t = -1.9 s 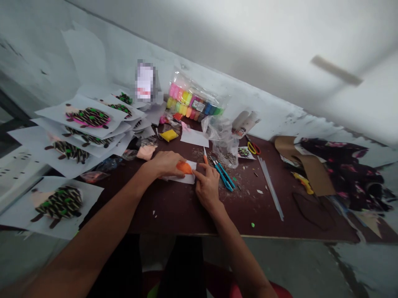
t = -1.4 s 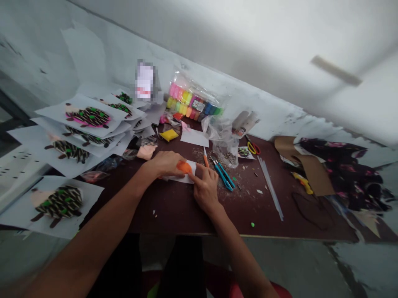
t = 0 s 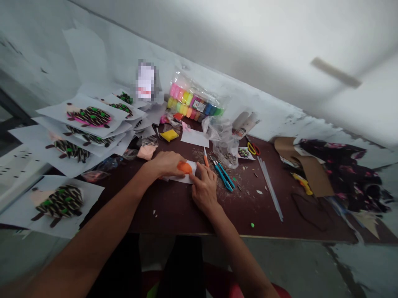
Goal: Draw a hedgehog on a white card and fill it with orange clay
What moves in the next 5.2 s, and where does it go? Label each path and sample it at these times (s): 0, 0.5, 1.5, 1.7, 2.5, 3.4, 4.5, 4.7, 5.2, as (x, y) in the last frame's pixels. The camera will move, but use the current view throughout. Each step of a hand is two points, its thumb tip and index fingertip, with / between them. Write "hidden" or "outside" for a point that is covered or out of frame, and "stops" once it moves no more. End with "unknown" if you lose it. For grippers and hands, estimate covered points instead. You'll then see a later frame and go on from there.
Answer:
left hand: (185, 175)/(185, 163) (185, 176)/(185, 163) (184, 175)/(186, 162) (185, 175)/(186, 161) (184, 175)/(186, 162) (183, 175)/(185, 162) (181, 160)/(184, 153) (173, 154)/(177, 152) (168, 158)/(176, 156)
right hand: (194, 183)/(188, 175) (195, 179)/(190, 175) (197, 180)/(191, 171) (196, 181)/(189, 171) (194, 183)/(187, 174) (198, 180)/(191, 169) (196, 180)/(190, 170) (196, 180)/(188, 171) (205, 175)/(195, 169)

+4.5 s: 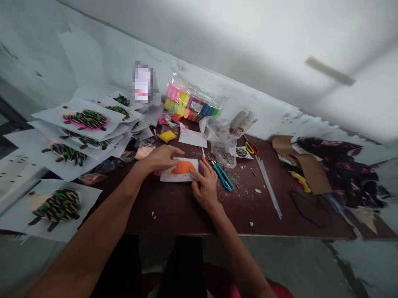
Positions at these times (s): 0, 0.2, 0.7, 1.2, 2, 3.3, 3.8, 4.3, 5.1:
left hand: (179, 161)/(182, 154) (171, 155)/(176, 153) (166, 159)/(174, 157) (166, 159)/(175, 157) stops
right hand: (195, 180)/(188, 170) (194, 180)/(187, 171) (203, 175)/(193, 170) (196, 177)/(184, 174) (185, 166)/(181, 159) (185, 169)/(181, 162) (186, 171)/(183, 163) (180, 178)/(176, 169) (178, 181)/(174, 171)

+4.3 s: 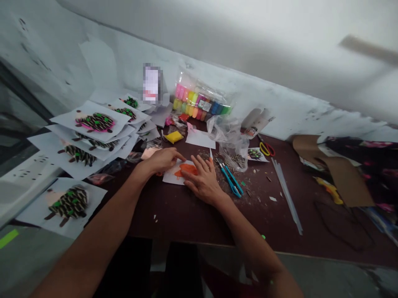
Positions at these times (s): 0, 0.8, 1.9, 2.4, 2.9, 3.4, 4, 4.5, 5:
left hand: (174, 159)/(184, 160) (174, 160)/(184, 160) (168, 162)/(176, 159) (165, 166)/(174, 160) (170, 166)/(173, 161) (175, 179)/(178, 160) stops
right hand: (185, 181)/(181, 171) (182, 184)/(179, 174) (189, 179)/(187, 167) (185, 176)/(183, 166) (190, 170)/(187, 163) (194, 173)/(193, 165) (193, 177)/(190, 169) (194, 183)/(189, 175) (191, 183)/(187, 176)

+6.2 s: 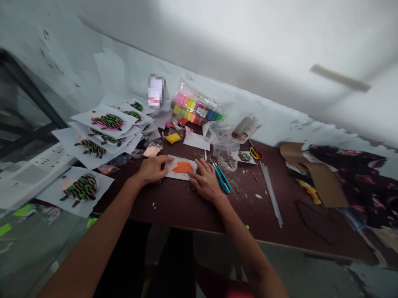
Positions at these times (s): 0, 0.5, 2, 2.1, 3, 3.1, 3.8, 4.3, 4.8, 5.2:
small clear bag of orange clay: hidden hidden (159, 167) (161, 167) (184, 163) (184, 161) (173, 169) (178, 184) (167, 172) (161, 164)
right hand: (190, 179)/(188, 173) (193, 174)/(191, 168) (200, 165)/(195, 160) (195, 162)/(190, 162) (192, 161)/(192, 164) (191, 160)/(192, 163) (184, 172)/(184, 165) (187, 186)/(184, 182) (203, 171)/(200, 174) (195, 170)/(192, 171)

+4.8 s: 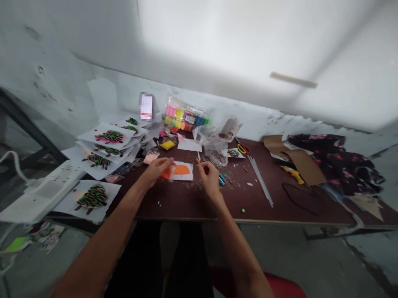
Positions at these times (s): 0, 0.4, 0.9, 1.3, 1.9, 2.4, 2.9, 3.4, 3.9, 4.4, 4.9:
small clear bag of orange clay: (167, 172) (160, 168) (160, 172) (161, 174) (162, 174) (162, 174) (162, 174) (162, 173) (162, 173) (161, 172) (165, 165)
left hand: (175, 160)/(175, 167) (168, 157)/(168, 158) (167, 161)/(169, 162) (168, 163)/(171, 164) (168, 162)/(171, 164) (168, 162)/(171, 164) (168, 162)/(171, 164) (168, 162)/(172, 163) (167, 162)/(171, 164) (167, 163)/(171, 164) (169, 151)/(173, 153)
right hand: (198, 167)/(196, 170) (191, 168)/(189, 170) (186, 165)/(184, 165) (182, 165)/(182, 167) (186, 169)/(179, 165) (188, 169)/(180, 165) (190, 170)/(181, 165) (189, 169)/(180, 164) (195, 170)/(187, 165) (197, 175)/(188, 169) (176, 166)/(173, 168)

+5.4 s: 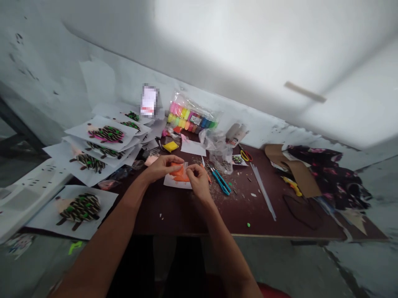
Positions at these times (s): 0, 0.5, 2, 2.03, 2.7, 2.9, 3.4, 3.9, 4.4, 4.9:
small clear bag of orange clay: (178, 170) (177, 169) (166, 166) (166, 166) (161, 175) stops
left hand: (182, 167)/(183, 162) (183, 166)/(182, 164) (174, 152)/(172, 156) (175, 153)/(172, 157) (168, 165)/(170, 165) stops
right hand: (187, 170)/(185, 173) (185, 171)/(182, 168) (198, 170)/(198, 174) (199, 171)/(198, 174) (193, 174)/(191, 175) (187, 170)/(185, 173) (184, 173)/(180, 172) (189, 175)/(180, 169) stops

